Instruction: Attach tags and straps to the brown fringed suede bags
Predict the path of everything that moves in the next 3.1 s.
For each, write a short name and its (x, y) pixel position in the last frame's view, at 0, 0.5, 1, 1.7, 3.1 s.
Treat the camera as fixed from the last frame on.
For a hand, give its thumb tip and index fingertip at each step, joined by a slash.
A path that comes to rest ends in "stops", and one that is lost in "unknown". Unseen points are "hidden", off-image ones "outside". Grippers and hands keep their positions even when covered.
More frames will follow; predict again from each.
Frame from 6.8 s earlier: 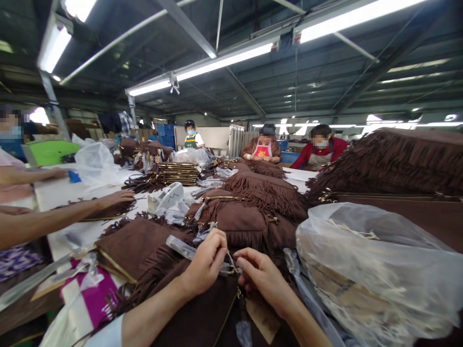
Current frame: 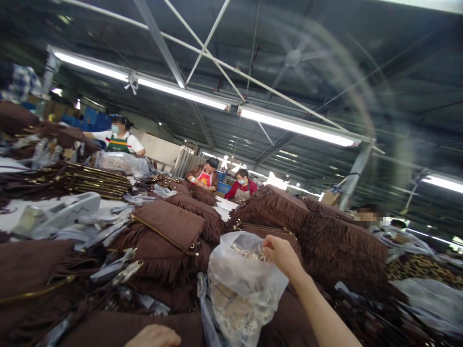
brown fringed suede bag: (137, 330) (137, 330) (137, 330) (137, 330) outside
brown paper hang tag: hidden (260, 246) (262, 227) (282, 303) outside
right hand: (264, 248)/(265, 250) (267, 235)/(265, 237) (270, 226)/(269, 226) (290, 289)/(289, 283) outside

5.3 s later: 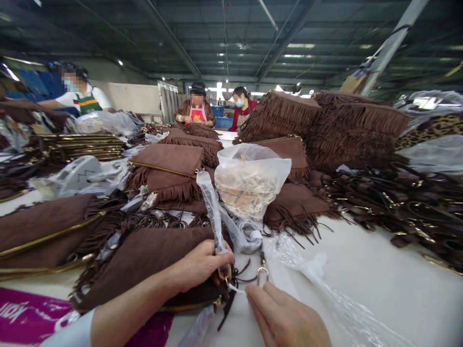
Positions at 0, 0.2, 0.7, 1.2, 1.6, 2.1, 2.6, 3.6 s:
brown fringed suede bag: (148, 262) (150, 260) (148, 260) (145, 260) (148, 263) (137, 265) stops
brown paper hang tag: hidden (256, 310) (254, 307) (250, 311) (245, 314) (239, 320) (242, 318) (246, 318)
left hand: (238, 257)/(231, 264) (236, 259)/(231, 264) (235, 260)/(231, 264) (232, 273)/(230, 268) (222, 298)/(244, 267) (207, 267)/(230, 221) (218, 271)/(224, 243) (228, 275)/(228, 284)

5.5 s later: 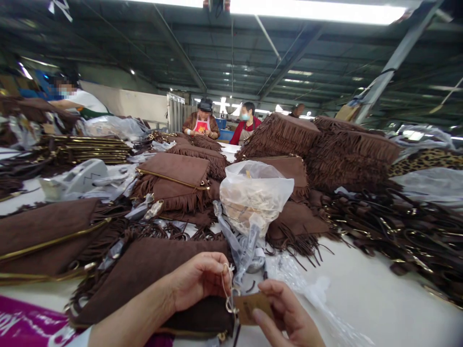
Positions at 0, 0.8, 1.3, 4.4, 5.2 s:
brown fringed suede bag: (152, 275) (152, 275) (152, 275) hidden (21, 249)
brown fringed suede bag: (175, 174) (175, 174) (175, 174) (175, 174) (163, 184)
brown paper hang tag: (252, 308) (228, 284) (236, 277) hidden hidden
left hand: (227, 274)/(226, 273) (224, 278)/(227, 293) (230, 267)/(230, 264) unknown
right hand: (255, 310)/(254, 293) (239, 317)/(234, 263) (237, 294)/(227, 283) (222, 237)/(216, 231) (190, 176)/(186, 179)

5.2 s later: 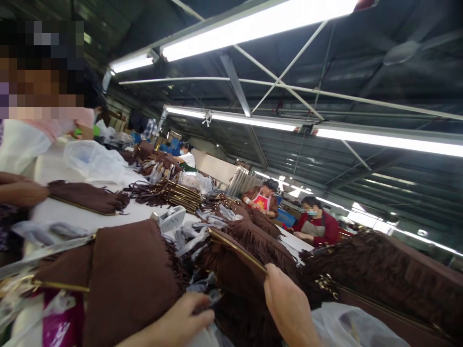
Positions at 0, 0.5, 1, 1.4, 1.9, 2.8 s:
brown fringed suede bag: (239, 270) (271, 304) outside outside stops
left hand: (211, 314)/(211, 307) (297, 311)/(345, 311) outside unknown

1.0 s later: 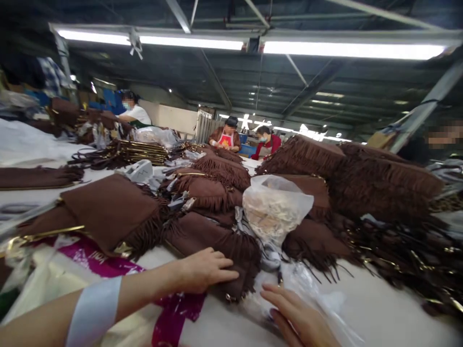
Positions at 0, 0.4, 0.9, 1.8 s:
left hand: (214, 284)/(238, 280) (243, 311)/(242, 309) (243, 315)/(235, 313) (223, 307)/(235, 315)
right hand: (274, 311)/(256, 296) (256, 303)/(246, 289) (243, 324)/(246, 296) (271, 316)/(256, 314)

